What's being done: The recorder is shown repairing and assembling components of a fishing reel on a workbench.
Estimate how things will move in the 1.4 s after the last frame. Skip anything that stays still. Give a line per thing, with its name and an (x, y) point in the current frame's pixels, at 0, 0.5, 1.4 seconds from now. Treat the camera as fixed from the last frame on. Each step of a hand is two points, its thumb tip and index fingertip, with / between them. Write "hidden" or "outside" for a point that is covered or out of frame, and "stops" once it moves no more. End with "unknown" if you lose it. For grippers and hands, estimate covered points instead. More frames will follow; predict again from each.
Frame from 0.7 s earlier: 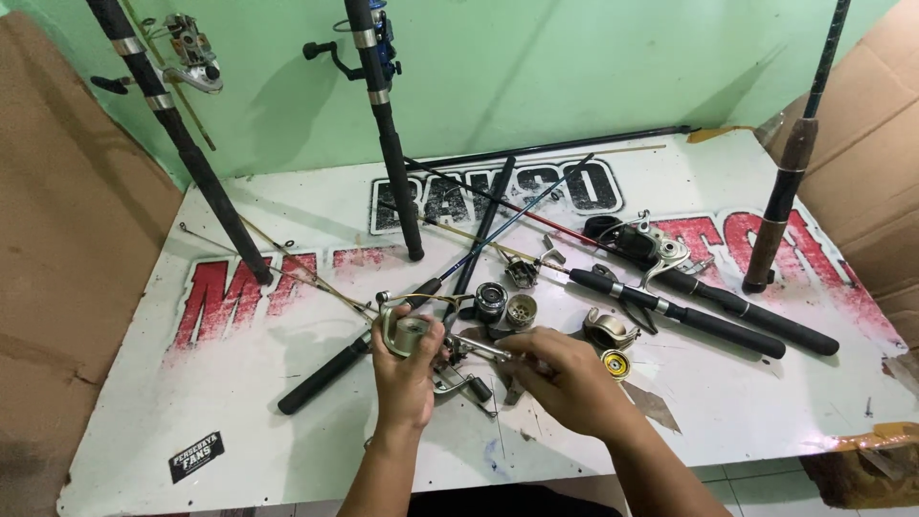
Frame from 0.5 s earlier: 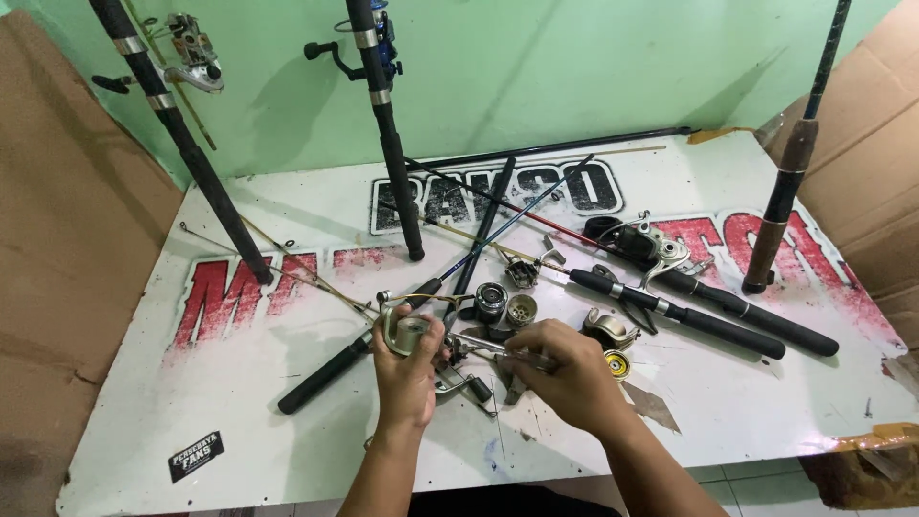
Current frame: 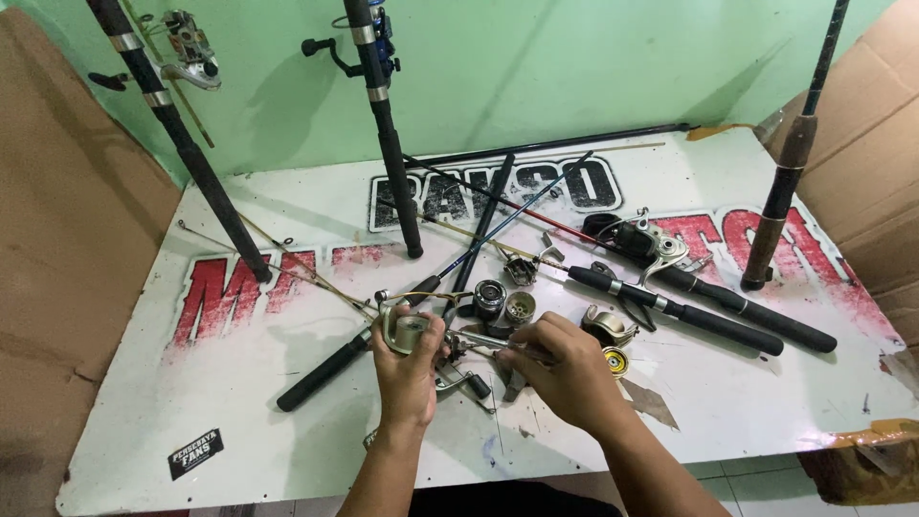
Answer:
left hand: (436, 328)/(405, 308) (434, 312)/(406, 307) (427, 312)/(392, 292)
right hand: (504, 357)/(516, 350) (497, 354)/(508, 340) (505, 339)/(497, 331)

